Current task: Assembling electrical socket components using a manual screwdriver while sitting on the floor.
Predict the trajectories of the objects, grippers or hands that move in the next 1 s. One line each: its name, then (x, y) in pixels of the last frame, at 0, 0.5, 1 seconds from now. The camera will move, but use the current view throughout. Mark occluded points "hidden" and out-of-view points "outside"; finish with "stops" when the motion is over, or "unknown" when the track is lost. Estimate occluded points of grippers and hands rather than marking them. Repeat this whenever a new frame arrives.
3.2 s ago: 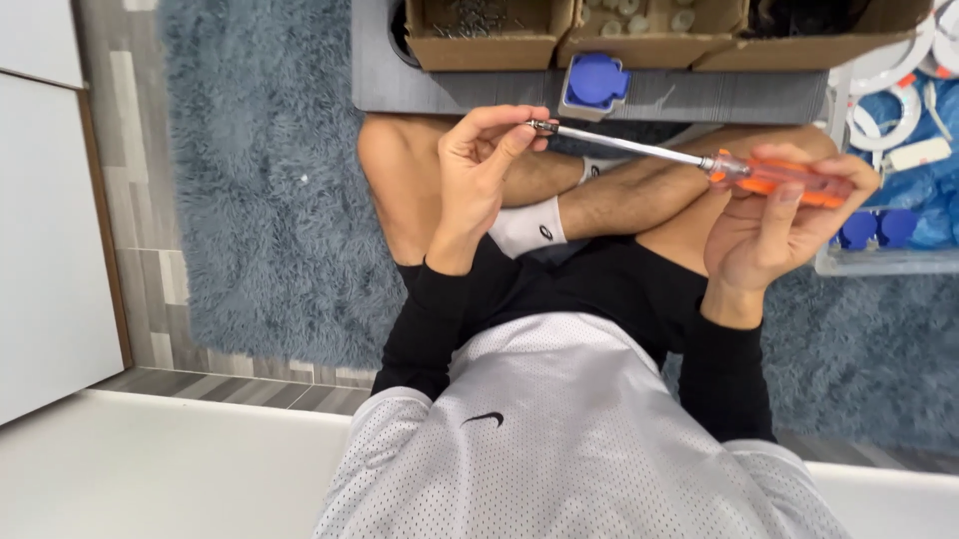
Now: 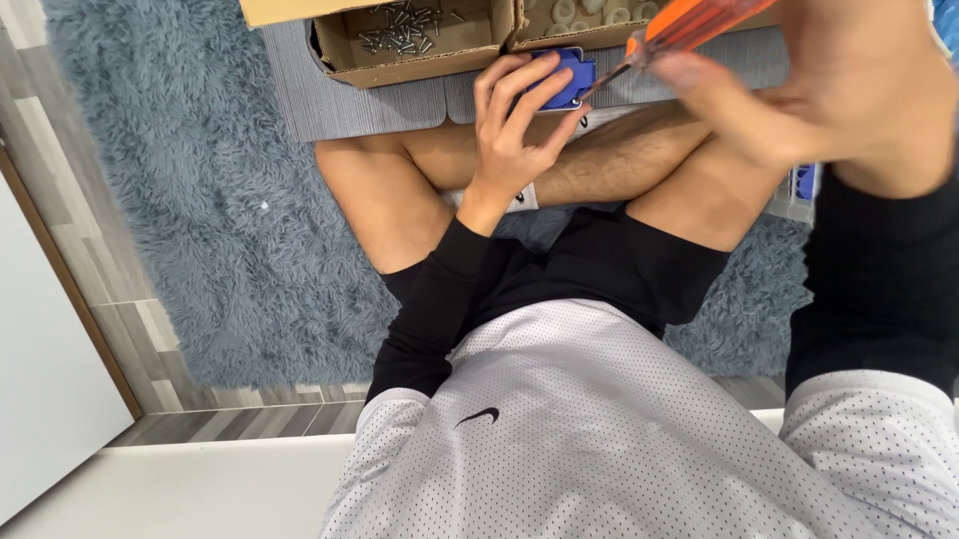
orange-handled screwdriver: (653, 45) (661, 52) (669, 59)

